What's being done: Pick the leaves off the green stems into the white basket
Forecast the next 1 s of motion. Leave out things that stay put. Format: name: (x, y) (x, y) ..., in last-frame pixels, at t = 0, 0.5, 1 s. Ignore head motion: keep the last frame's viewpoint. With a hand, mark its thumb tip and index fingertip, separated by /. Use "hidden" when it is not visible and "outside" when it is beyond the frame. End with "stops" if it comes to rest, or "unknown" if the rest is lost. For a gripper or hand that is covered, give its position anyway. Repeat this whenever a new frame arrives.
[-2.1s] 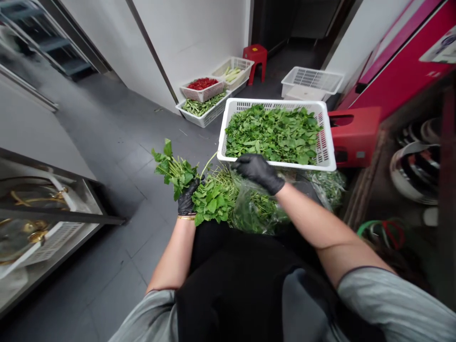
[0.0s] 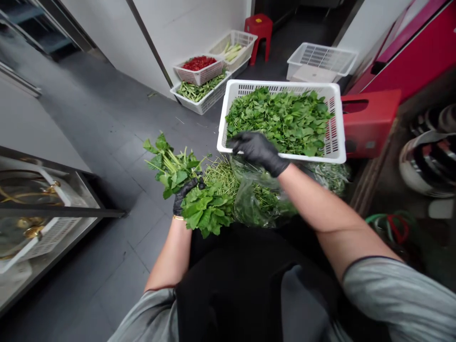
bunch of leafy green stems: (190, 188) (207, 200) (211, 204)
left hand: (197, 181)/(198, 177) (212, 196)/(207, 187) unknown
right hand: (232, 145)/(233, 139) (213, 187)/(218, 192) (212, 199)/(219, 189)

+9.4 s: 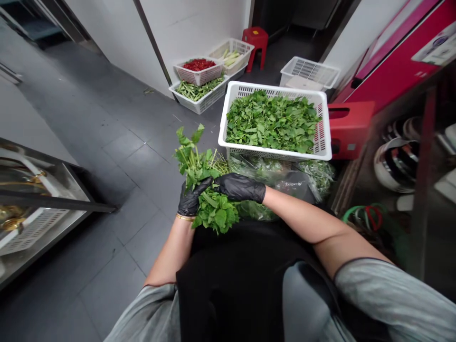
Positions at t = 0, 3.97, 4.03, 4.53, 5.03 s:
left hand: (212, 180)/(205, 176) (211, 176)/(209, 172) (210, 176)/(208, 174) (212, 175)/(204, 168) (213, 170)/(216, 168)
right hand: (221, 189)/(218, 191) (225, 186)/(223, 189) (223, 190)/(221, 192) (215, 156)/(223, 164) (215, 157)/(217, 163)

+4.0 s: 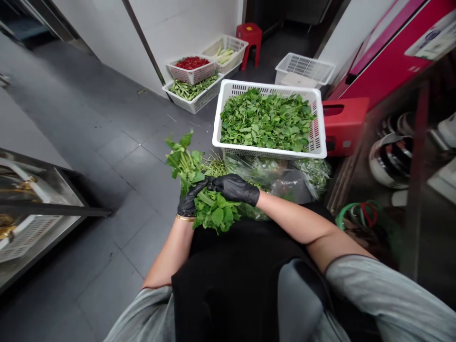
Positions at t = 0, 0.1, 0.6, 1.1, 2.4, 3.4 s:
bunch of leafy green stems: (199, 187) (195, 191) (197, 183) (201, 183) (207, 190) (207, 182)
left hand: (205, 179)/(203, 175) (203, 179)/(202, 177) (206, 178)/(198, 170) (207, 173)/(210, 170) (211, 188)/(205, 182) unknown
right hand: (219, 188)/(217, 191) (218, 192)/(216, 195) (208, 158)/(216, 166) (208, 160)/(210, 165) (214, 176)/(221, 178) (215, 164)/(211, 166)

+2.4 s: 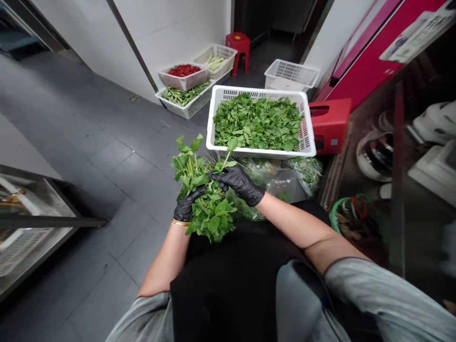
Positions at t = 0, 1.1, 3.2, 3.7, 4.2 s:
bunch of leafy green stems: (202, 192) (202, 185) (189, 190) (202, 186) (201, 186)
right hand: (208, 177)/(215, 180) (208, 166)/(205, 169) (194, 183)/(203, 184) (203, 176)/(204, 176) (206, 174)/(213, 180)

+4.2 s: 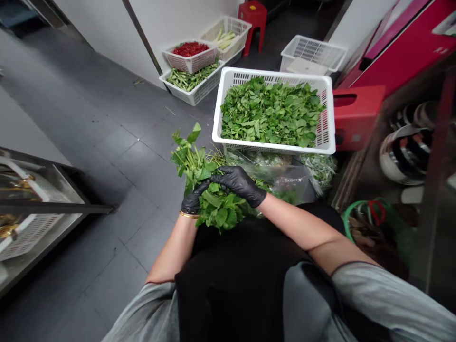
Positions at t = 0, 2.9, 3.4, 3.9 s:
bunch of leafy green stems: (206, 185) (201, 172) (196, 184) (205, 194)
left hand: (211, 180)/(206, 174) (203, 158)/(207, 156) (205, 175)/(210, 172) (213, 184)/(214, 182)
right hand: (212, 174)/(218, 178) (262, 106)/(270, 94) (215, 157)/(221, 164) (219, 180)/(221, 176)

